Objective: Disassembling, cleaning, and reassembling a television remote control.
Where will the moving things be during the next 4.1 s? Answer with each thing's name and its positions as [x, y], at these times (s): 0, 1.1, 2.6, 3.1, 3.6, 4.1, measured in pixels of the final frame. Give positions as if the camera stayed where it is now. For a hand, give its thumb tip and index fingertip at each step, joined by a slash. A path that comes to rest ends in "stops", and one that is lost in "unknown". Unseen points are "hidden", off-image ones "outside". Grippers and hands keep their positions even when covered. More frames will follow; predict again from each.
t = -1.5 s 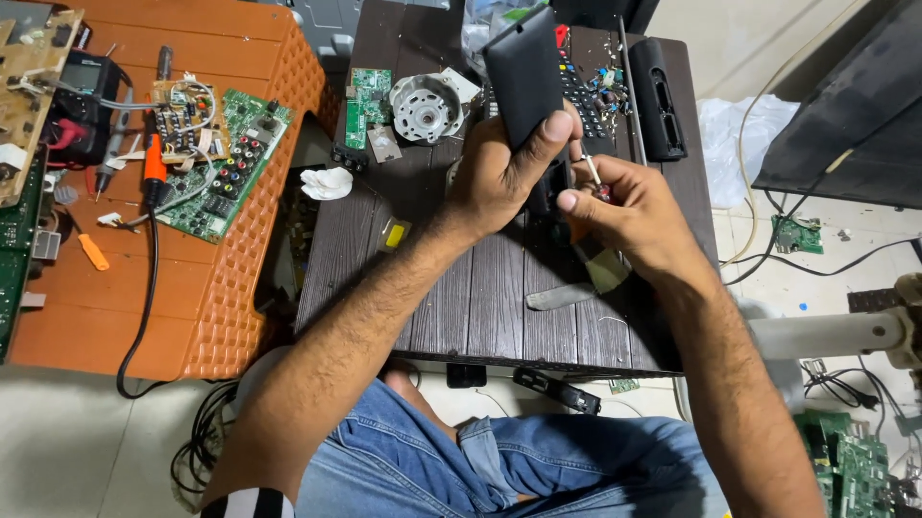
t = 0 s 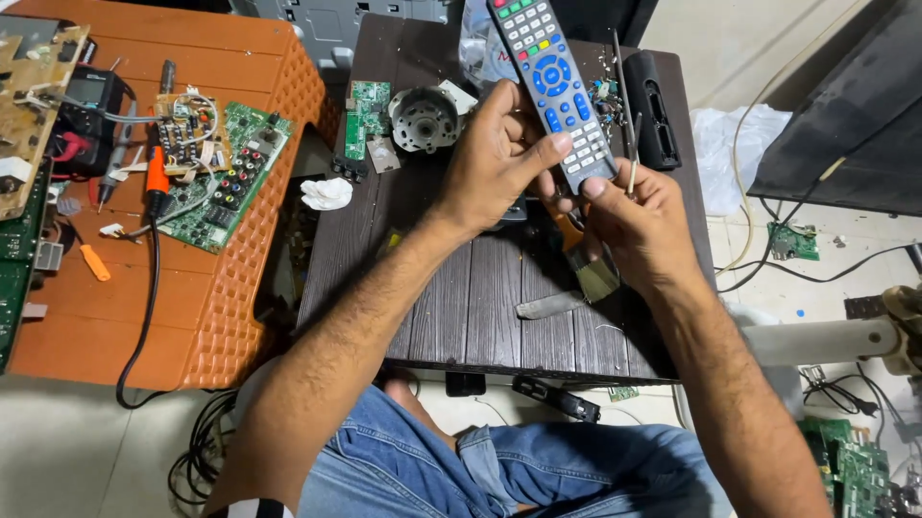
black TV remote with grey face and blue buttons: [552, 79] [543, 112] [519, 174] [512, 166] [545, 113] [484, 99]
small red-handled screwdriver: [630, 193] [591, 204] [552, 247] [551, 252] [608, 228] [704, 142]
left hand: [563, 144]/[551, 109] [563, 154]/[563, 107] [509, 84]/[537, 127] [484, 67]/[524, 114] [570, 110]/[590, 100] [457, 69]/[516, 83]
right hand: [591, 186]/[580, 180] [586, 208]/[569, 223] [529, 250]/[518, 261] [517, 274]/[514, 256] [564, 231]/[559, 196] [693, 151]/[717, 81]

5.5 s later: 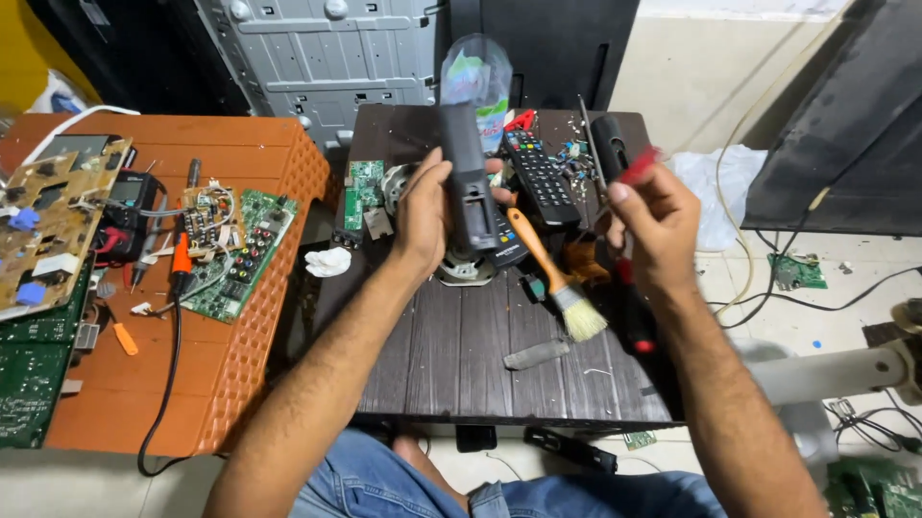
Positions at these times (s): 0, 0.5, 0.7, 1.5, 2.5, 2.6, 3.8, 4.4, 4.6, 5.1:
black TV remote with grey face and blue buttons: [468, 173] [475, 156] [471, 166] [499, 203] [491, 178] [489, 178] [483, 173] [463, 159] [460, 153] [472, 161]
small red-handled screwdriver: [624, 184] [567, 235] [541, 265] [511, 291] [501, 267] [500, 267] [499, 270] [493, 269] [490, 264] [515, 272]
left hand: [446, 157]/[455, 134] [452, 159]/[475, 123] [444, 162]/[478, 143] [481, 212]/[510, 195] [471, 188]/[491, 165] [464, 185]/[486, 166] [458, 187]/[484, 181] [435, 175]/[467, 177] [435, 167]/[467, 170] [445, 171]/[477, 174]
right hand: [618, 180]/[617, 183] [574, 247]/[559, 228] [536, 277]/[521, 263] [505, 301]/[494, 287] [496, 268]/[493, 260] [497, 266]/[491, 259] [490, 270]/[495, 267] [491, 283]/[486, 271] [489, 278]/[486, 266] [511, 275]/[509, 268]

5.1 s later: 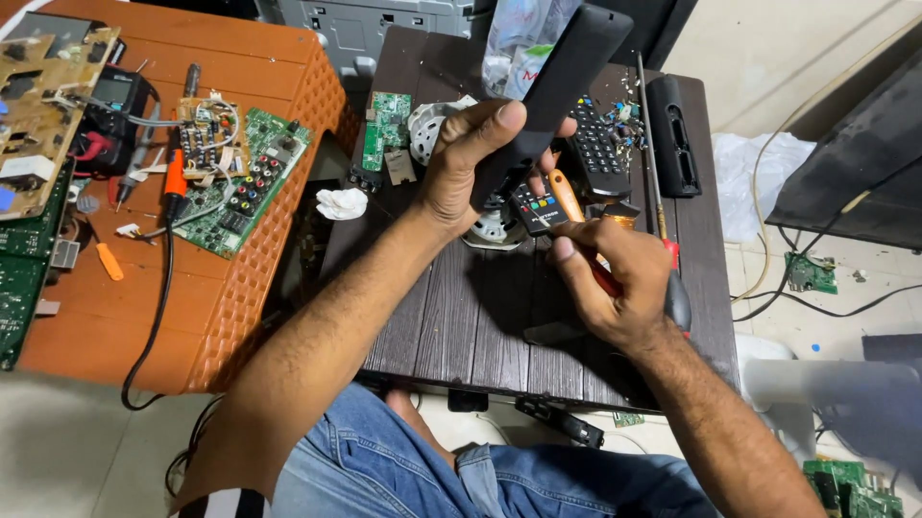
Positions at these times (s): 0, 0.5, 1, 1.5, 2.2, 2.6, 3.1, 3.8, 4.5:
black TV remote with grey face and blue buttons: [549, 108] [561, 126] [529, 102] [557, 99] [543, 101] [576, 108] [594, 99] [640, 122] [643, 120]
small red-handled screwdriver: [568, 246] [554, 246] [543, 236] [580, 248] [580, 226] [590, 220] [617, 206] [652, 197] [646, 198]
left hand: [517, 116]/[548, 125] [530, 133]/[554, 131] [500, 104]/[540, 101] [528, 107]/[555, 90] [509, 101]/[555, 77] [538, 115]/[584, 104] [577, 206]/[566, 172] [573, 230]/[600, 177] [572, 215]/[593, 186]
right hand: [562, 249]/[561, 241] [549, 248]/[554, 249] [546, 241]/[539, 236] [573, 248]/[563, 239] [570, 218]/[561, 205] [570, 223]/[566, 210] [595, 199]/[594, 195] [633, 192]/[626, 185] [625, 194]/[624, 183]

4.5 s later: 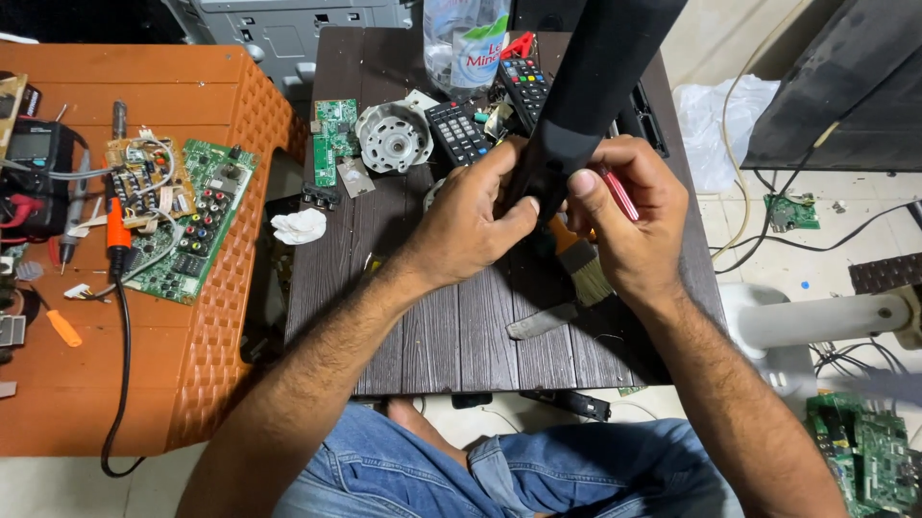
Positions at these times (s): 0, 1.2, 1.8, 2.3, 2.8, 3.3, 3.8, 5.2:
black TV remote with grey face and blue buttons: [588, 98] [592, 95] [606, 112] [620, 107] [621, 119] [615, 128] [627, 133] [445, 85]
left hand: [532, 207]/[548, 174] [558, 207]/[554, 209] [551, 222]/[560, 194] [554, 217]/[557, 191] [551, 223]/[558, 203] [545, 220]/[557, 202] [545, 215]/[549, 203] [422, 147]/[505, 154]
right hand: [583, 177]/[581, 165] [599, 169]/[593, 155] [595, 175]/[587, 159] [600, 171]/[591, 148] [595, 183]/[594, 158] [592, 189]/[591, 166] [597, 190]/[595, 167] [588, 192]/[613, 116]

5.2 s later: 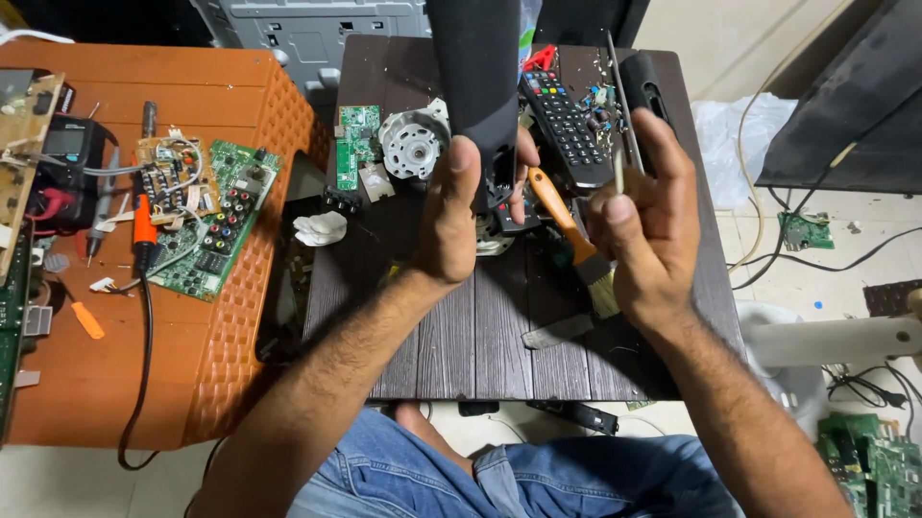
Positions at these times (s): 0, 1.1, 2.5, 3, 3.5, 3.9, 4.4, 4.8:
black TV remote with grey face and blue buttons: [480, 89] [502, 96] [518, 96] [508, 99] [533, 106] [532, 106] [514, 103] [519, 103]
small red-handled screwdriver: [621, 201] [549, 234] [572, 215] [551, 229] [542, 244] [543, 245] [558, 232] [556, 234]
left hand: [456, 148]/[532, 158] [476, 150]/[535, 177] [484, 145]/[551, 180] [473, 132]/[547, 181] [503, 154]/[555, 196] [506, 150]/[562, 191] [479, 144]/[552, 187] [487, 146]/[551, 192]
right hand: [612, 199]/[640, 125] [540, 235]/[522, 232] [559, 215]/[540, 216] [541, 226]/[533, 238] [520, 237]/[519, 220] [518, 248]/[518, 225] [553, 234]/[557, 264] [538, 232]/[533, 218]

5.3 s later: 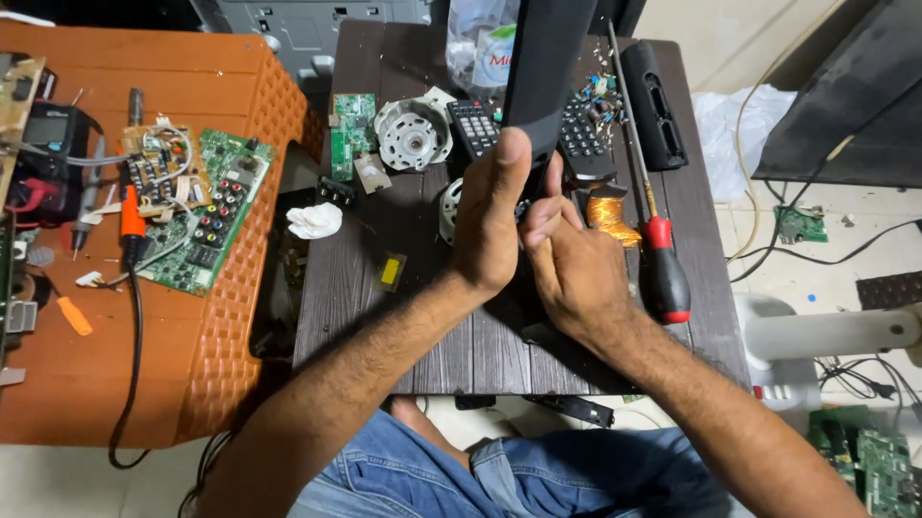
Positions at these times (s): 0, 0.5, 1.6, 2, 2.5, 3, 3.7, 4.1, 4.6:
black TV remote with grey face and blue buttons: [539, 95] [524, 92] [542, 94] [520, 97] [517, 97] [524, 95] [540, 97] [538, 100] [546, 100]
left hand: [498, 137]/[554, 187] [488, 132]/[557, 182] [510, 145]/[559, 193] [494, 132]/[557, 182] [485, 129]/[552, 181] [490, 130]/[556, 182] [522, 140]/[565, 188] [511, 141]/[558, 186] [524, 143]/[559, 186]
right hand: [525, 228]/[526, 241] [537, 230]/[552, 248] [525, 230]/[533, 248] [543, 224]/[545, 211] [545, 224]/[549, 250] [543, 223]/[548, 198] [553, 225]/[557, 164] [547, 226]/[554, 160] [546, 222]/[560, 257]

